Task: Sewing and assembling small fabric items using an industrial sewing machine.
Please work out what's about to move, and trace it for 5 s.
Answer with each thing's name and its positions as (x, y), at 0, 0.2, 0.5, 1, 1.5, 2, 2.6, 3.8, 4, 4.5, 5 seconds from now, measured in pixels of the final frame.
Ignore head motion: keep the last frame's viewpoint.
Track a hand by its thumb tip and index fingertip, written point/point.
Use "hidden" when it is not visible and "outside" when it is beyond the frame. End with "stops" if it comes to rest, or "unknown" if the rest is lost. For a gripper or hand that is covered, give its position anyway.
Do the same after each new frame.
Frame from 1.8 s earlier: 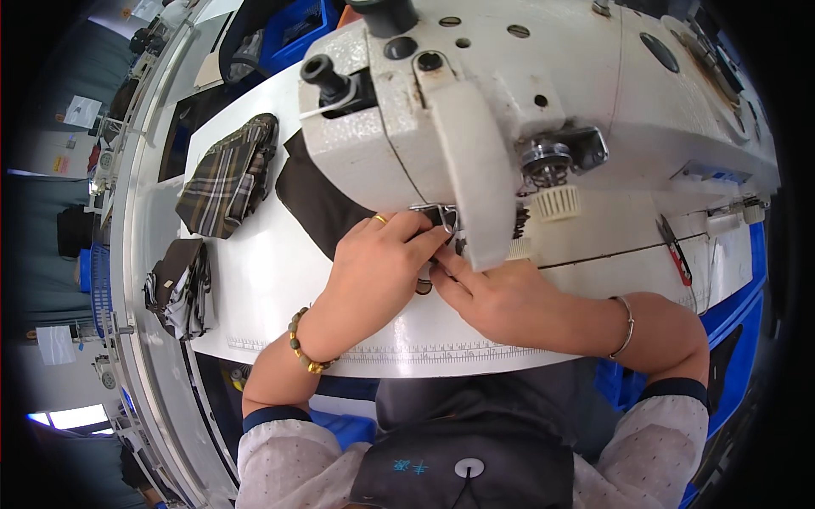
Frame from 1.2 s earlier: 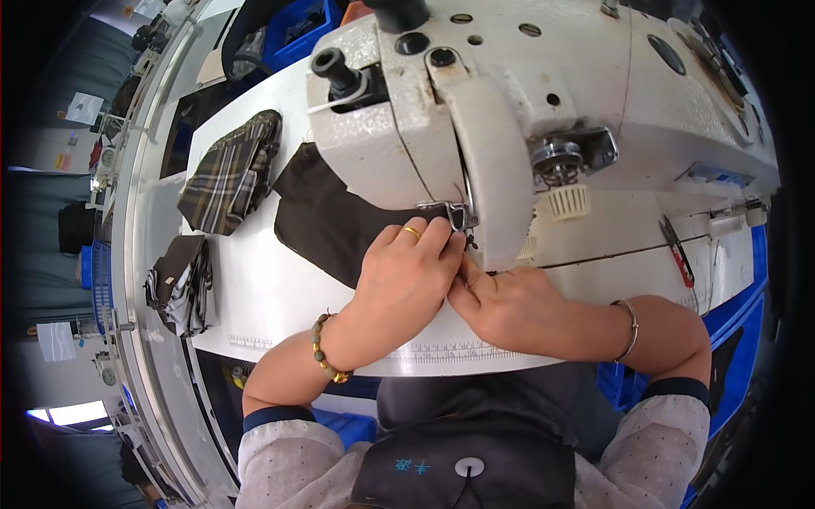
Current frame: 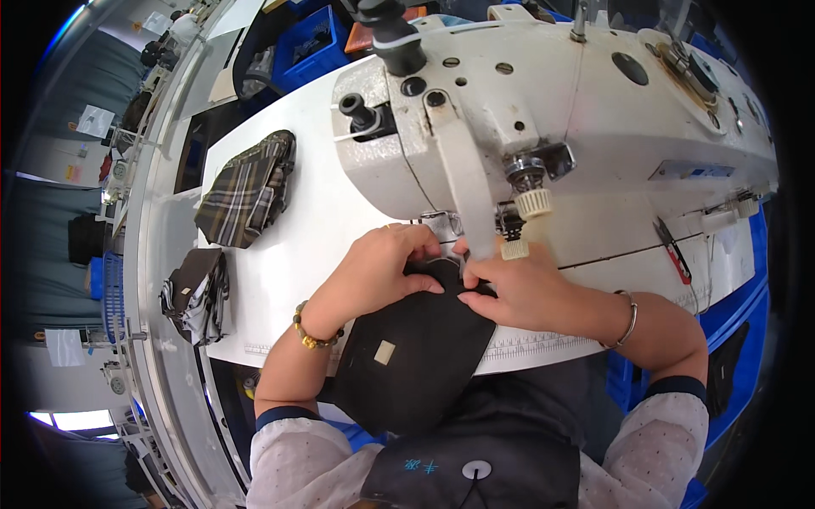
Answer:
dark brown fabric piece with label: (414, 346) (411, 352) (418, 353) (421, 351) (414, 349) (416, 349) (408, 341) (354, 234) (358, 231) (368, 217) (364, 214)
left hand: (433, 285)/(428, 255) (431, 297)/(429, 267) (444, 311)/(443, 284) (444, 314)/(447, 305) (435, 322)/(444, 306) (442, 317)/(449, 305) (432, 303)/(439, 295) (447, 218)/(443, 213) (454, 221)/(445, 216) (450, 261)/(457, 243) (442, 243)/(451, 224)
right hand: (467, 299)/(479, 286) (467, 310)/(479, 299) (466, 314)/(477, 306) (462, 315)/(473, 305) (463, 329)/(492, 320) (462, 327)/(491, 317) (467, 284)/(481, 274) (483, 243)/(463, 228) (489, 254)/(470, 230) (490, 267)/(469, 244) (491, 265)/(469, 244)

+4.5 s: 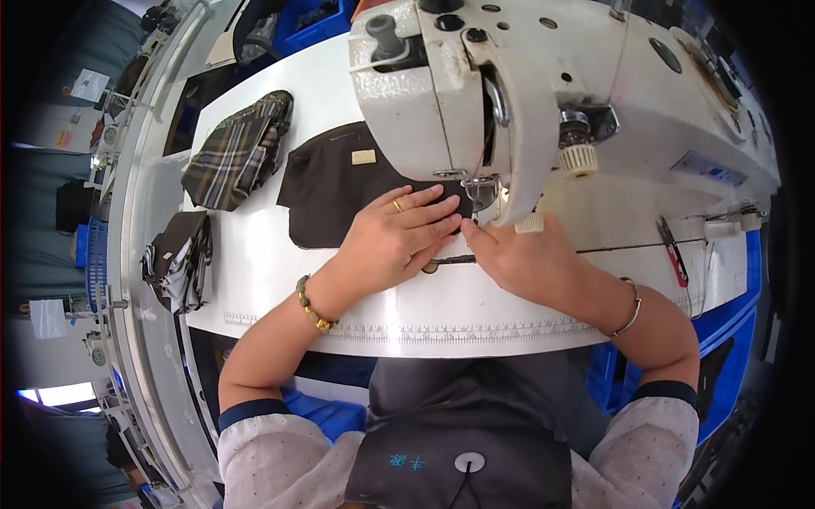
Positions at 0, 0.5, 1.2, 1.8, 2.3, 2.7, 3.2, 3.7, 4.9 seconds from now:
dark brown fabric piece with label: (363, 185) (359, 181) (399, 245) (401, 259) (402, 251) (404, 209) (379, 176) (382, 172) (371, 221)
left hand: (446, 236)/(454, 218) (439, 216)/(450, 198) (463, 355)/(457, 260) (434, 363)/(430, 356) (440, 332)/(469, 300) (448, 286)/(475, 254) (448, 233)/(465, 211) (447, 223)/(454, 206) (470, 241)/(460, 207)
right hand: (487, 247)/(467, 221) (488, 244)/(467, 221) (490, 248)/(488, 243) (471, 331)/(464, 322) (473, 345)/(473, 329) (479, 310)/(475, 288) (487, 270)/(477, 242) (496, 245)/(490, 233) (513, 228)/(518, 225)

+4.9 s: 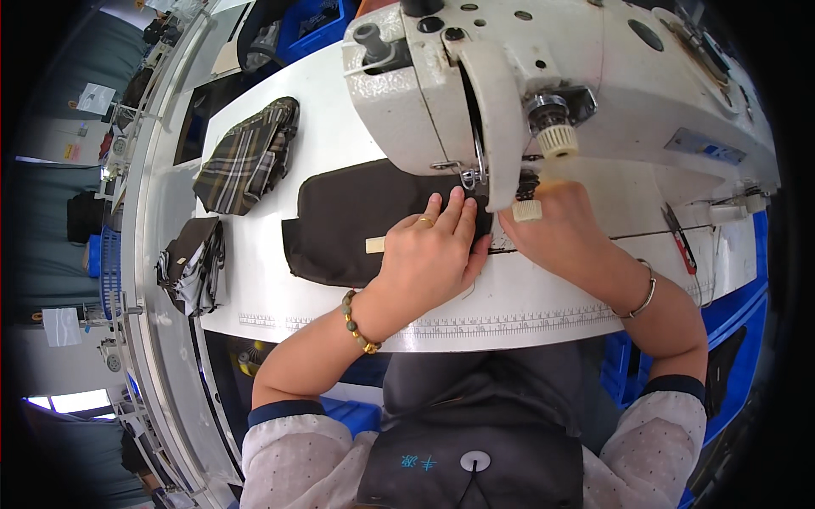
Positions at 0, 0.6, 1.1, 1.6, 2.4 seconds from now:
dark brown fabric piece with label: (379, 220) (378, 238) (665, 340) (685, 395) hidden
left hand: (477, 236)/(466, 203) (467, 260)/(461, 238) (378, 291)/(377, 278) (375, 285)/(373, 269) (277, 155)/(271, 157)
right hand: (519, 223)/(524, 219) (491, 244)/(490, 242) (700, 404)/(703, 391) (698, 388)/(708, 385) (562, 276)/(563, 272)

